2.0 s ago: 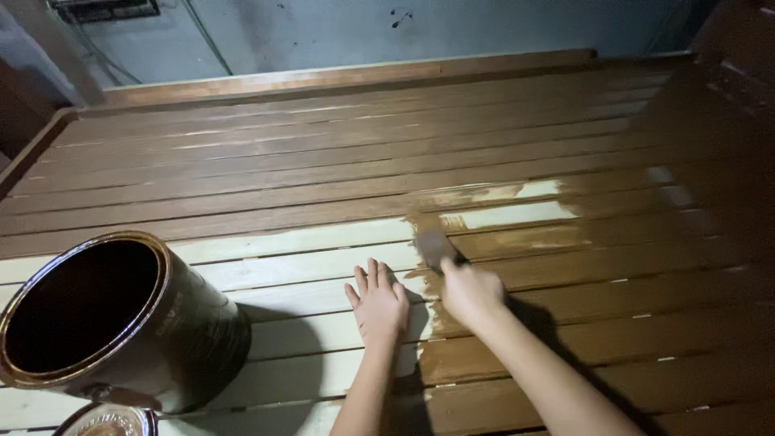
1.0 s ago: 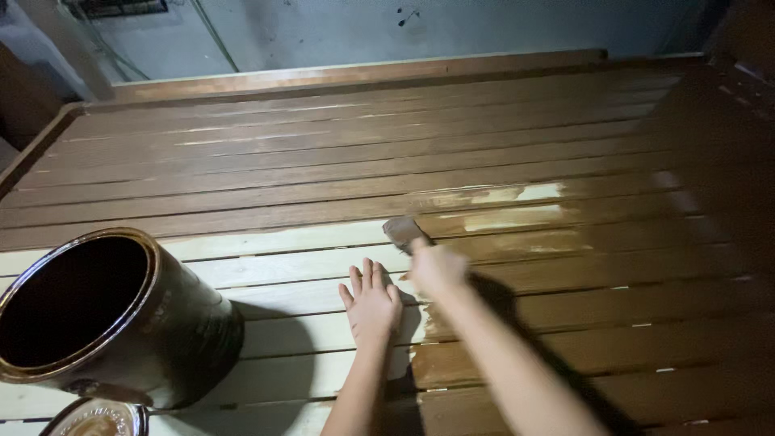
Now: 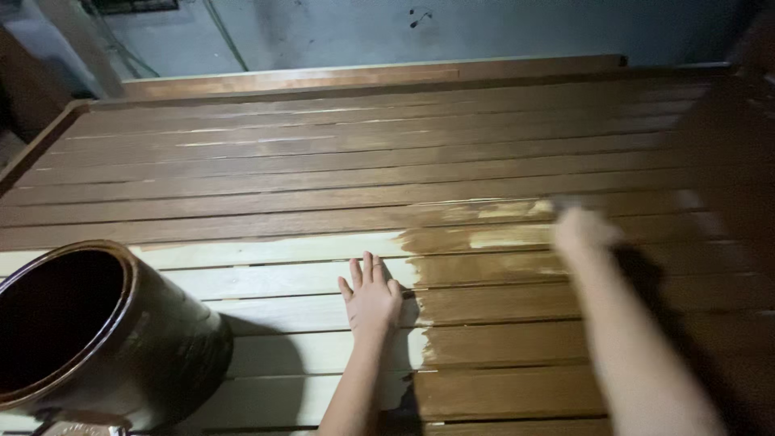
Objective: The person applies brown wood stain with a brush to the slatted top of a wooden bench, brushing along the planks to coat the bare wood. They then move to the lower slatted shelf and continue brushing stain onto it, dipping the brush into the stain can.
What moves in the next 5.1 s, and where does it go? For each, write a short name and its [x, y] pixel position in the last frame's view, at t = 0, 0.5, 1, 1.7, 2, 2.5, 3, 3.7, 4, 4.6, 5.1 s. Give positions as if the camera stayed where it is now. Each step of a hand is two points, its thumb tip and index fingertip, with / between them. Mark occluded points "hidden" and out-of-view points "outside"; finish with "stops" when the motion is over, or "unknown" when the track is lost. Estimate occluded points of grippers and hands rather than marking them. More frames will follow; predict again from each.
paintbrush with yellow and black handle: [567, 207] [471, 213] [547, 215] [535, 222] [551, 217] [501, 220] [505, 208] [425, 211] [388, 212] [447, 202] [439, 196]
right hand: [544, 229]/[565, 228] [488, 226]/[500, 227] [554, 235]/[564, 249] [541, 246]/[546, 252] [536, 237]/[542, 240] [529, 212]/[534, 208] [502, 197]/[518, 190] [509, 199]/[530, 196] [399, 212]/[421, 212] [469, 203]/[478, 195] [466, 191]/[464, 189]

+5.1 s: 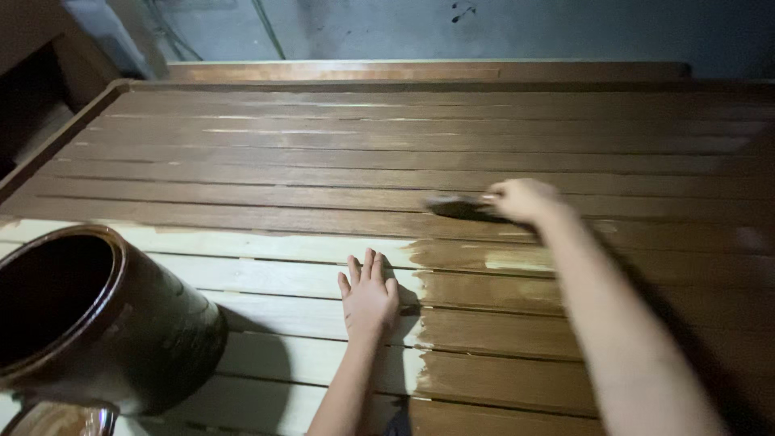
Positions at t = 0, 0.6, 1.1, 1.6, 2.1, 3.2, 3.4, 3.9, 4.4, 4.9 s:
paintbrush with yellow and black handle: [461, 202] [514, 199] [411, 200] [496, 201] [515, 196] [418, 203] [451, 205] [504, 208] [600, 232] [481, 224]
right hand: [490, 201]/[489, 198] [533, 182]/[536, 172] [437, 198]/[440, 194] [510, 193]/[516, 187] [563, 202]/[552, 188] [459, 197]/[436, 195] [495, 204]/[470, 201] [552, 208]/[534, 211] [639, 249]/[636, 233] [513, 233]/[505, 223]

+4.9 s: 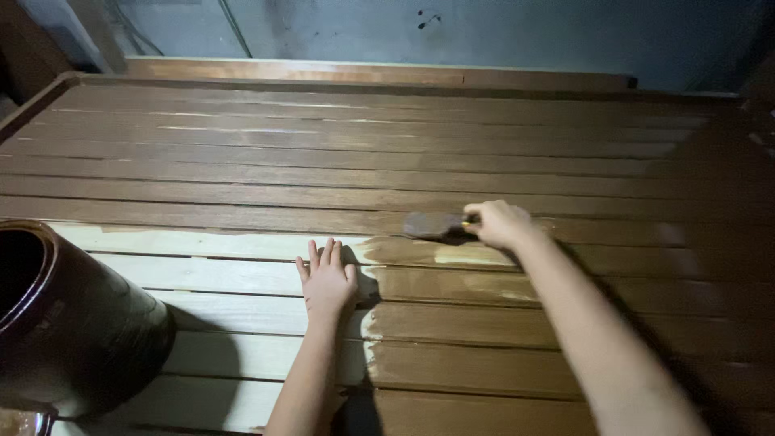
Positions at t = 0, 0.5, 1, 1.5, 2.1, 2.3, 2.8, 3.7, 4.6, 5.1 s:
paintbrush with yellow and black handle: [442, 224] [538, 226] [482, 223] [471, 222] [559, 234] [463, 228] [581, 231] [561, 212] [453, 203] [491, 208]
left hand: [348, 266]/[334, 241] [349, 267]/[335, 242] [340, 264]/[327, 238] [336, 271]/[323, 245] stops
right hand: [471, 232]/[464, 223] [568, 233]/[564, 214] [512, 231]/[507, 226] [500, 229]/[492, 216] [590, 243]/[588, 233] [500, 237]/[489, 228] [607, 238]/[605, 219] [578, 205]/[589, 198] [485, 201]/[479, 203] [516, 209]/[517, 207]

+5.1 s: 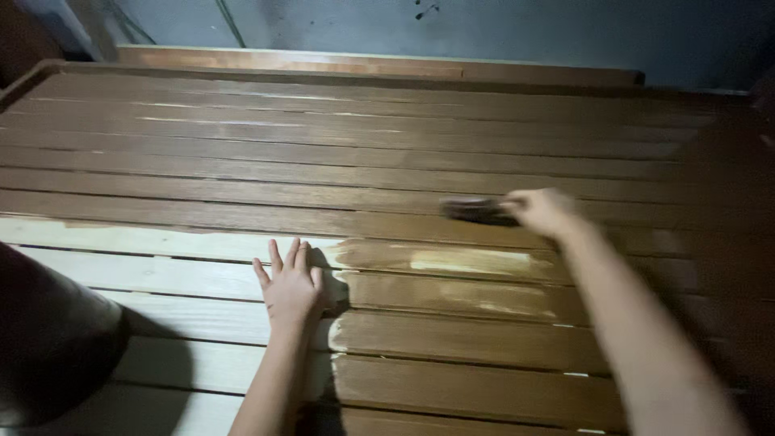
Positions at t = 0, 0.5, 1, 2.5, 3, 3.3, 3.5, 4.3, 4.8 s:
paintbrush with yellow and black handle: [482, 208] [541, 214] [544, 212] [599, 211] [463, 207] [411, 203] [493, 205] [421, 267] [569, 259]
left hand: [314, 268]/[300, 242] [311, 268]/[299, 242] [311, 271]/[298, 245] [316, 265]/[302, 239] [322, 265]/[308, 241] [322, 266]/[307, 241] [326, 262]/[311, 238] [333, 278]/[320, 252] [337, 279]/[325, 250]
right hand: [508, 210]/[509, 208] [582, 221]/[577, 206] [582, 209]/[564, 195] [632, 204]/[634, 192] [491, 206]/[481, 195] [447, 199]/[432, 192] [529, 207]/[510, 196] [428, 303]/[434, 297] [566, 273]/[569, 283]

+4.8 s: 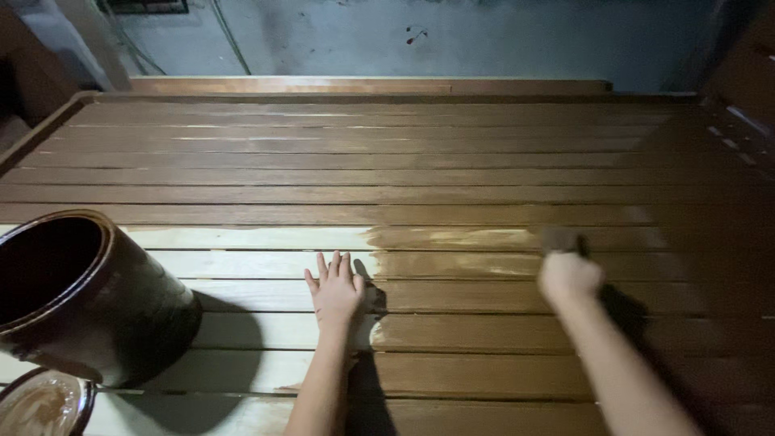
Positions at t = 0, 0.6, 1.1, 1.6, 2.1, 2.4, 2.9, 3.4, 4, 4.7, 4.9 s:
paintbrush with yellow and black handle: [561, 243] [559, 254] [564, 236] [486, 228] [479, 233] [601, 230] [408, 212] [610, 207] [477, 225] [402, 222] [453, 223]
left hand: [356, 272]/[343, 248] [365, 275]/[352, 253] [373, 278]/[362, 256] [368, 279]/[357, 259] [358, 281]/[346, 261] [356, 283]/[345, 262] stops
right hand: [559, 255]/[562, 265] [578, 279]/[582, 272] [588, 233]/[595, 230] [479, 234]/[495, 227] [489, 214]/[505, 204] [597, 212]/[609, 215] [402, 211]/[410, 211] [587, 210]/[604, 193] [484, 214]/[496, 200] [395, 222]/[404, 225] [460, 215]/[468, 205]

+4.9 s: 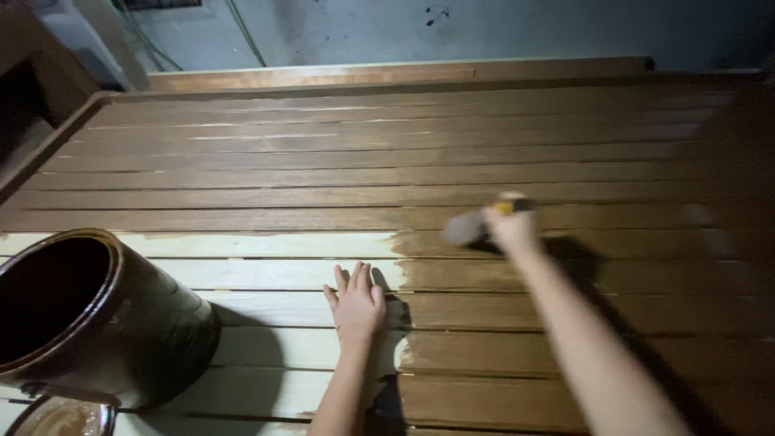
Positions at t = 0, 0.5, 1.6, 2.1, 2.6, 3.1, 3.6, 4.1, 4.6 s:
paintbrush with yellow and black handle: [481, 220] [518, 224] [424, 254] [681, 244] [494, 238] [639, 250] [619, 242] [617, 240] [429, 242]
left hand: [374, 287]/[364, 265] [378, 287]/[366, 264] [371, 284]/[358, 258] [366, 286]/[353, 262] [365, 284]/[354, 261] [358, 283]/[345, 260] [362, 279]/[348, 257] [373, 274]/[356, 248] [368, 274]/[350, 247]
right hand: [489, 212]/[497, 202] [515, 223]/[519, 219] [425, 250]/[431, 251] [666, 233]/[687, 217] [492, 232]/[502, 230] [686, 231]/[681, 238] [641, 219]/[644, 226] [642, 217]/[636, 223] [451, 224]/[461, 225]

